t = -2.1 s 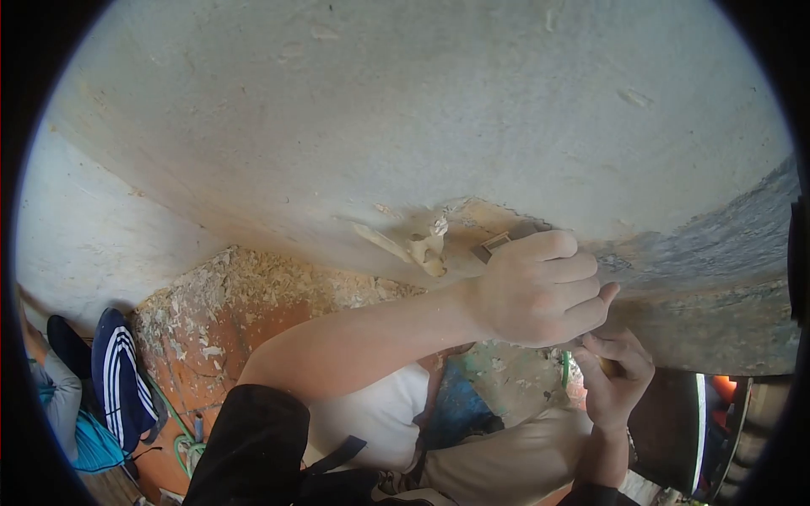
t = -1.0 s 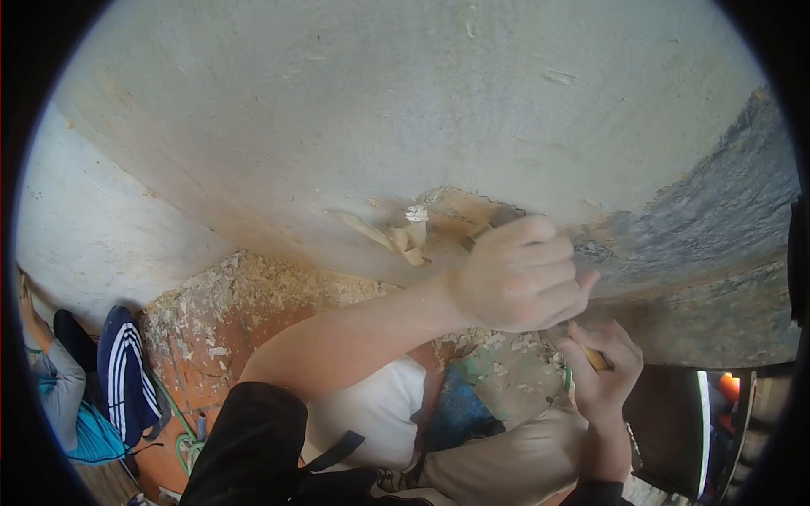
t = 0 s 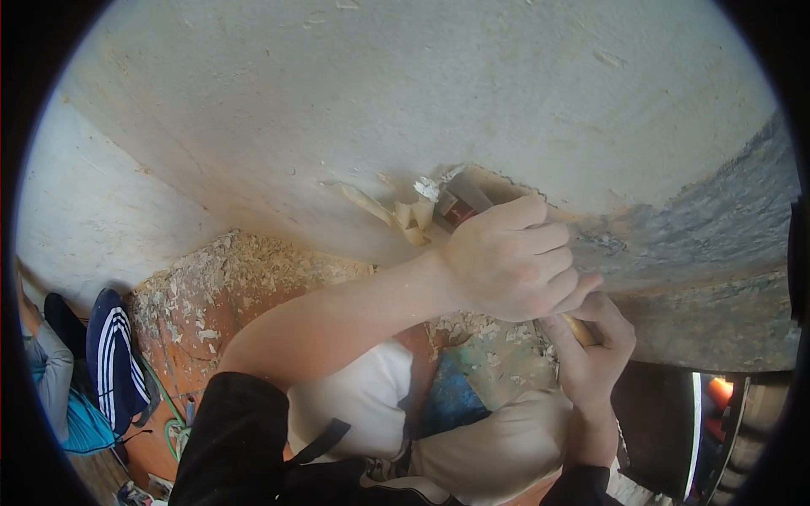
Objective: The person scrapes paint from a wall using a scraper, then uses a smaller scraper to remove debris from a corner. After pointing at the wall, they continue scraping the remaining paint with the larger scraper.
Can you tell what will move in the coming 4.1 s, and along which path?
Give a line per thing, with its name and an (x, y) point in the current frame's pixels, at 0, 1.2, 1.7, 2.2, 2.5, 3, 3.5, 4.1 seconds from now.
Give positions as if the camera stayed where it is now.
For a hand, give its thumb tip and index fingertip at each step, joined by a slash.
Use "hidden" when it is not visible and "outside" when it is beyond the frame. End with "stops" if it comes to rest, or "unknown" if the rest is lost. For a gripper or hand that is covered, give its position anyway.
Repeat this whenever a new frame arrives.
wide metal scraper with wooden handle: (461, 206) (502, 222) (455, 202) (450, 192) (504, 211) (484, 197) (423, 186) (437, 197)
left hand: (582, 272)/(539, 278) (605, 291)/(567, 297) (565, 269)/(528, 281) (556, 262)/(514, 273) (594, 284)/(558, 287) (597, 254)/(554, 272) (546, 223)/(501, 256) (558, 240)/(520, 260)
right hand: (545, 317)/(561, 313) (562, 331)/(576, 325) (536, 325)/(547, 315) (534, 320)/(541, 310) (579, 331)/(575, 315) (593, 348)/(596, 313) (546, 317)/(556, 285) (544, 316)/(550, 283)

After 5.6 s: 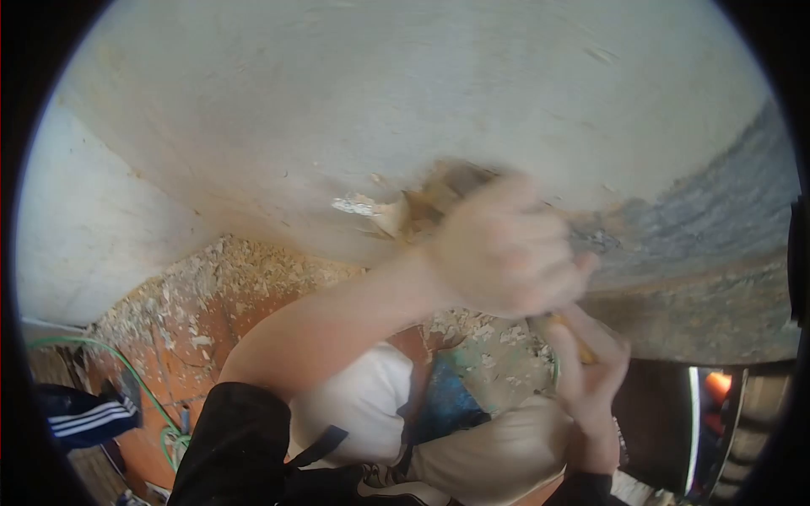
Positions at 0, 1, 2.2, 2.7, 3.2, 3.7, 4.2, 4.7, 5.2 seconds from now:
wide metal scraper with wooden handle: (453, 196) (540, 234) (538, 248) (532, 242) (489, 257) (468, 255) (481, 245) stops
left hand: (579, 267)/(534, 286) (581, 305)/(583, 294) (561, 313)/(563, 307) (567, 314)/(560, 305) (504, 309)/(494, 306) (472, 320)/(464, 316) (512, 311)/(499, 299) (526, 312)/(512, 299) (517, 313)/(499, 298)
right hand: (551, 328)/(560, 292) (529, 323)/(530, 309) (508, 317)/(502, 314) (502, 319)/(492, 319) (421, 304)/(417, 298) (424, 307)/(406, 309) (445, 293)/(438, 284) (444, 299)/(434, 298) (448, 293)/(431, 295)

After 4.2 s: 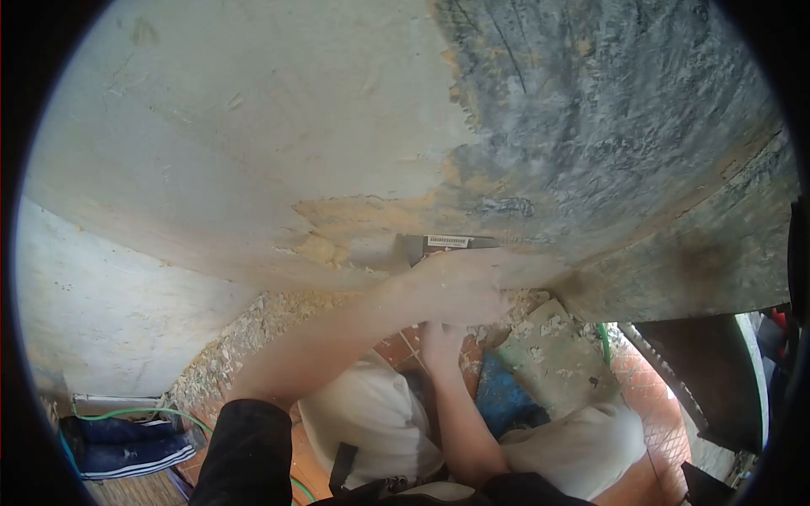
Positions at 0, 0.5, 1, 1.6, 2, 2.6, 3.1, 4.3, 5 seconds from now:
wide metal scraper with wooden handle: (449, 245) (437, 239) (444, 240) (431, 243) (432, 235) (435, 246) (444, 227) (444, 240) (446, 243)
left hand: (491, 304)/(475, 295) (496, 303)/(475, 293) (496, 305)/(472, 294) (467, 305)/(492, 298) (464, 298)/(478, 290) (458, 300)/(476, 292) (481, 303)/(492, 287) (483, 301)/(497, 288) (504, 301)/(529, 288)
right hand: (431, 301)/(428, 293) (423, 307)/(419, 308) (430, 300)/(419, 305) (426, 317)/(417, 337) (426, 304)/(416, 328) (418, 298)/(410, 302) (425, 301)/(417, 310) (430, 299)/(414, 316) (425, 304)/(414, 330)

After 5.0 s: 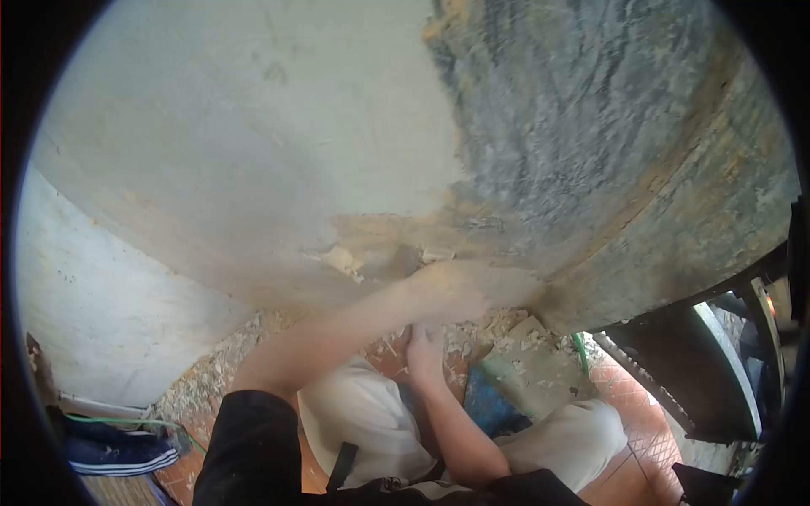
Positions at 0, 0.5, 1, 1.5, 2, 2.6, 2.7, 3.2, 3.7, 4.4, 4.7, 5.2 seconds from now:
wide metal scraper with wooden handle: (438, 258) (439, 256) (439, 255) (431, 251) (436, 237) (421, 254) (413, 269) (449, 282) (485, 352) (468, 370) (506, 352) (512, 326)
left hand: (485, 304)/(505, 293) (490, 284)/(489, 277) (514, 291)/(505, 276) (485, 297)/(491, 282) (477, 284)/(471, 286) (482, 316)/(475, 308) (485, 315)/(478, 308) (501, 322)/(485, 316) (547, 333)/(561, 313) (499, 366)/(536, 354) (502, 333)/(530, 324) (464, 332)/(462, 329)
right hand: (420, 309)/(410, 331) (421, 309)/(409, 324) (421, 302)/(404, 317) (418, 309)/(408, 332) (411, 310)/(407, 337) (419, 334)/(407, 370) (418, 335)/(410, 370) (444, 348)/(437, 369) (466, 359)/(468, 357) (444, 371)/(433, 374) (495, 372)/(491, 363) (474, 363)/(489, 358)

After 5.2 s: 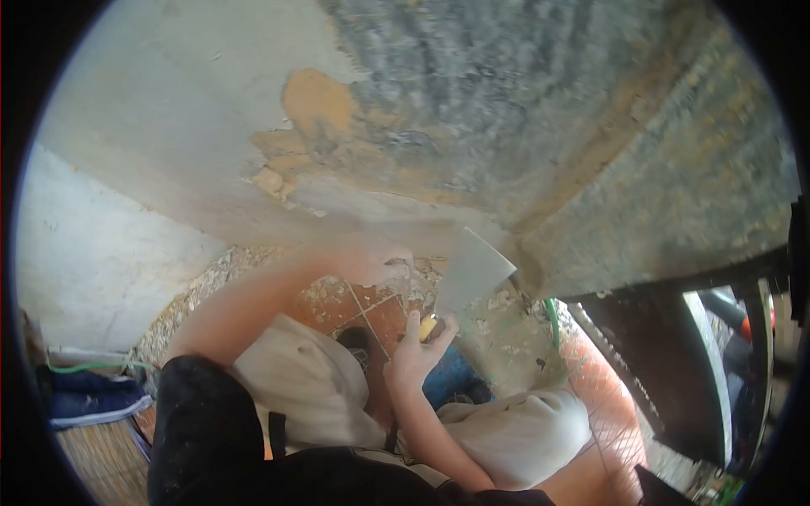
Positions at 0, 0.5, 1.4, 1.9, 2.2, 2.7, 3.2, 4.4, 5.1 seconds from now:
wide metal scraper with wooden handle: (466, 276) (417, 237) (403, 158) (420, 173) (421, 173) (430, 157) (423, 154) (420, 164) (419, 154)
left hand: (406, 274)/(408, 272) (389, 211)/(409, 219) (353, 140)/(391, 161) (382, 154)/(402, 176) (376, 146)/(391, 178) (378, 131)/(382, 178) (370, 127)/(382, 170) (373, 135)/(382, 182) (366, 131)/(368, 179)
right hand: (416, 312)/(437, 308) (400, 296)/(383, 290) (395, 199)/(387, 216) (404, 204)/(396, 226) (409, 205)/(399, 225) (416, 204)/(404, 231) (413, 197)/(398, 235) (411, 206)/(398, 249) (404, 205)/(397, 236)

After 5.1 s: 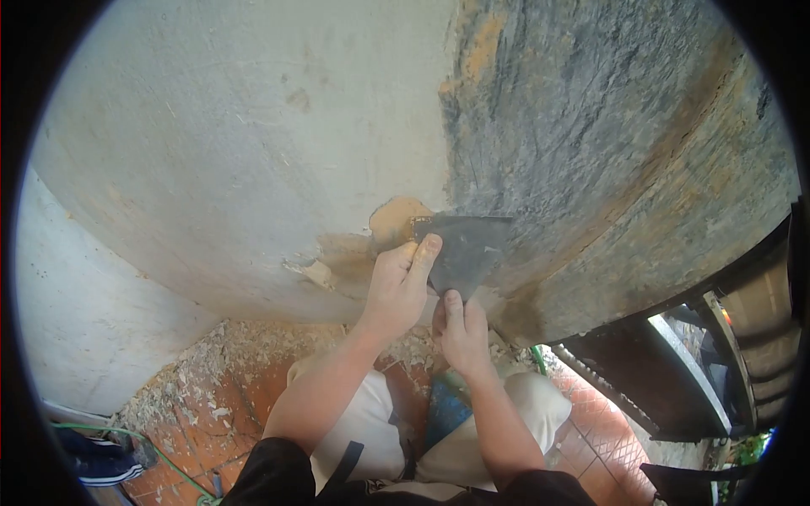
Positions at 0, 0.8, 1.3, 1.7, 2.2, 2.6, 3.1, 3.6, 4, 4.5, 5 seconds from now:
wide metal scraper with wooden handle: (461, 254) (435, 261) (433, 270) (428, 258) (429, 276) (432, 257) (431, 274) (441, 258) (437, 274) (452, 260) (453, 251)
left hand: (430, 241)/(426, 277) (409, 248)/(412, 273) (407, 247)/(405, 277) (401, 242)/(405, 269) (406, 255)/(404, 285) (398, 243)/(400, 274) (400, 253)/(406, 283) (410, 246)/(408, 277) (409, 253)/(416, 274) (427, 248)/(427, 270) (422, 235)/(422, 262)
right hand: (446, 292)/(437, 316) (426, 290)/(418, 322) (418, 293)/(412, 321) (416, 287)/(415, 319) (417, 298)/(410, 335) (419, 292)/(416, 323) (418, 300)/(414, 338) (427, 295)/(419, 336) (425, 303)/(417, 337) (436, 291)/(427, 324) (436, 277)/(429, 316)

